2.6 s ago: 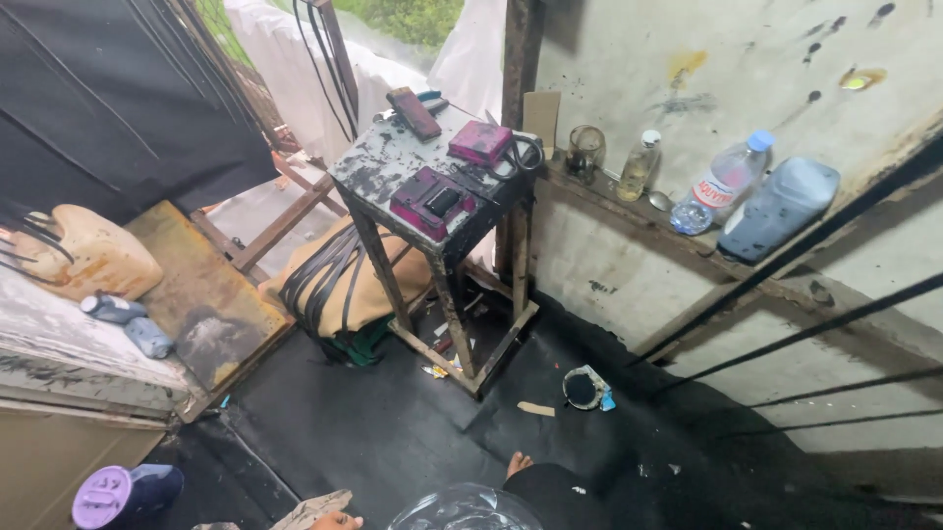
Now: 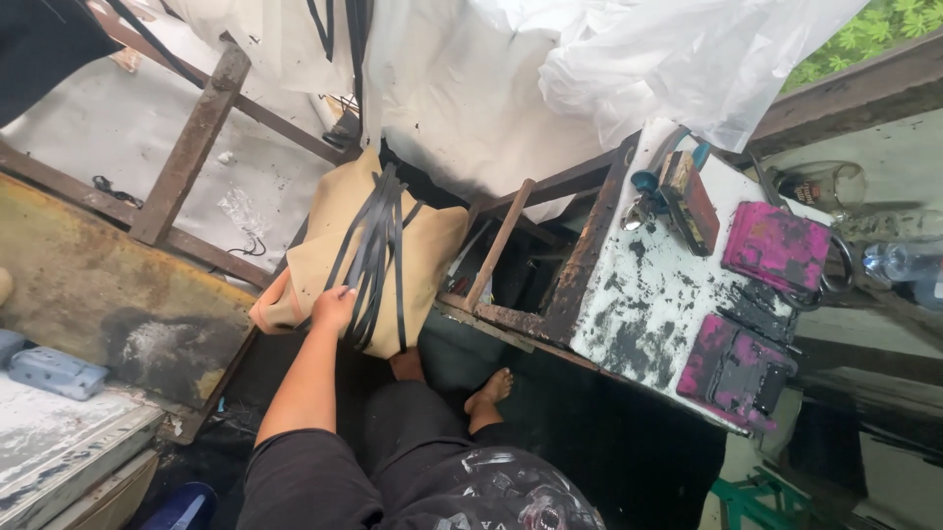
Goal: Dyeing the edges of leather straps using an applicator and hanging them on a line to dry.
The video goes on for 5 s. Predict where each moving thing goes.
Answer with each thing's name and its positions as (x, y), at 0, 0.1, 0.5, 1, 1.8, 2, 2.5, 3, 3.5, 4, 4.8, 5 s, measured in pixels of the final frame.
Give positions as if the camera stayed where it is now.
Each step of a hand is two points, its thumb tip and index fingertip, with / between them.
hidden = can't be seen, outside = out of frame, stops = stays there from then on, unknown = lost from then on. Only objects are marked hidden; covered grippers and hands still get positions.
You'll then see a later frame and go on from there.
black leather strap: (361, 265) (358, 268) (399, 340) (462, 379) (523, 371) (522, 398) (500, 433) (521, 475) (653, 518) (739, 502) (762, 487) (779, 447)
left hand: (353, 290)/(346, 286) (353, 292)/(351, 290) (404, 354)/(412, 336) (435, 353)/(452, 344) (474, 384)/(515, 364) (441, 390)/(475, 407) (38, 296)/(82, 307) (272, 346)/(255, 334) (623, 509)/(621, 498) (655, 487)/(651, 467) (704, 490)/(713, 459) (730, 469)/(732, 446)

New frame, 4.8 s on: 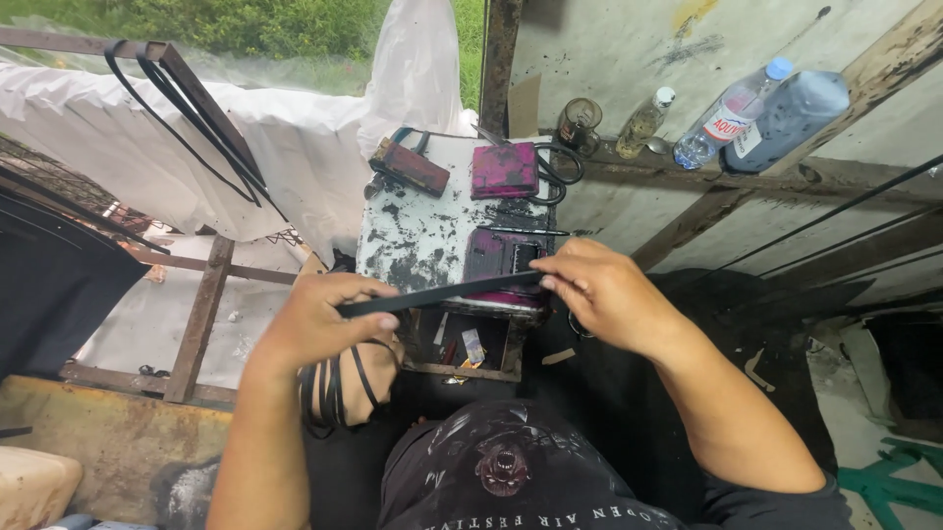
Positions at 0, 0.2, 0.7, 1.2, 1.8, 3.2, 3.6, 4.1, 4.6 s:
black leather strap: (435, 294) (432, 263) (492, 223) (505, 227) (487, 224) (432, 244) (457, 250) (492, 255) (533, 257)
left hand: (392, 311)/(396, 290) (371, 278)/(376, 266) (451, 227)/(464, 216) (472, 232)/(481, 225) (446, 224)/(454, 220) (379, 230)/(378, 232) (407, 243)/(408, 241) (452, 247)/(450, 247) (494, 251)/(494, 249)
right hand: (545, 279)/(534, 267) (548, 269)/(544, 263) (535, 254)/(538, 244) (528, 253)/(533, 248) (530, 251)/(530, 245) (527, 256)/(521, 256) (553, 259)/(548, 261) (597, 263)/(592, 266) (640, 271)/(635, 272)

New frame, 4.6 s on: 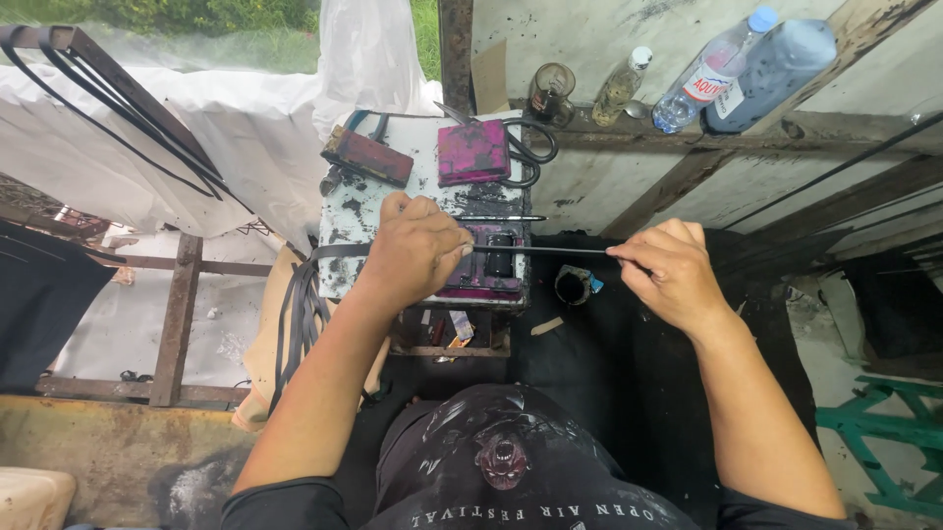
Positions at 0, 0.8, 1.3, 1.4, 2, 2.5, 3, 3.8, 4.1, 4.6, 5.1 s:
black leather strap: (508, 249) (509, 241) (388, 242) (382, 244) (445, 252) (511, 255) (546, 262) (439, 254) (423, 253) (442, 255) (492, 257)
left hand: (466, 246)/(466, 243) (454, 233)/(458, 233) (320, 237)/(325, 235) (316, 239)/(320, 237) (386, 247)/(389, 244) (461, 251)/(461, 252) (501, 259)/(500, 255) (387, 257)/(393, 249) (366, 252)/(366, 244) (384, 255)/(384, 250) (437, 255)/(435, 253)
right hand: (622, 255)/(617, 257) (618, 257)/(611, 258) (497, 252)/(490, 255) (490, 252)/(483, 256) (547, 257)/(540, 260) (620, 262)/(612, 265) (655, 269)/(645, 267) (545, 255)/(535, 255) (526, 259)/(512, 258) (541, 261)/(527, 260) (594, 261)/(577, 265)

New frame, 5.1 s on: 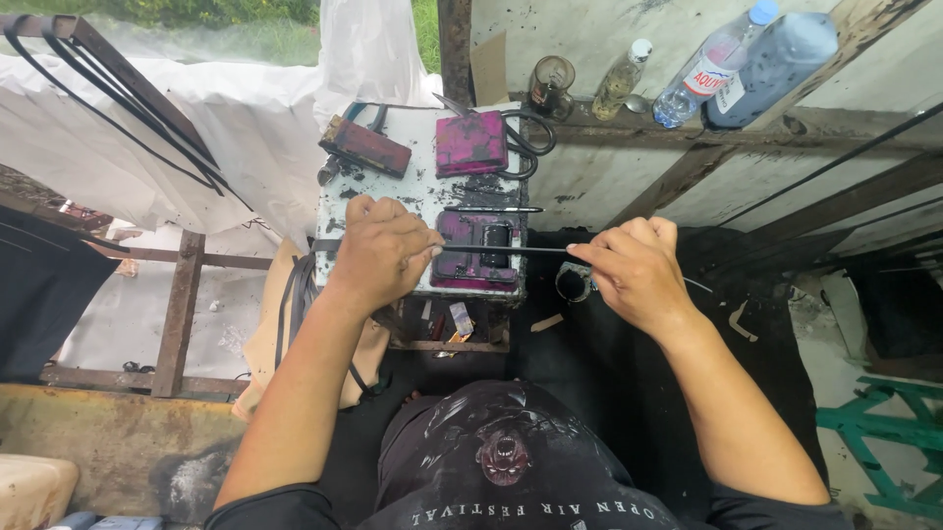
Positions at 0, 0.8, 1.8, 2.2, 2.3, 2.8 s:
black leather strap: (494, 249) (549, 254) (431, 242) (437, 243) (446, 243) (498, 246)
left hand: (439, 245)/(437, 243) (501, 244)/(501, 244) (373, 243)/(373, 236) (379, 242)/(380, 236) (386, 241)/(387, 236) (440, 242)/(440, 243)
right hand: (594, 254)/(577, 257) (650, 259)/(635, 258) (530, 246)/(512, 243) (530, 246)/(513, 245) (536, 246)/(520, 245) (596, 247)/(569, 244)

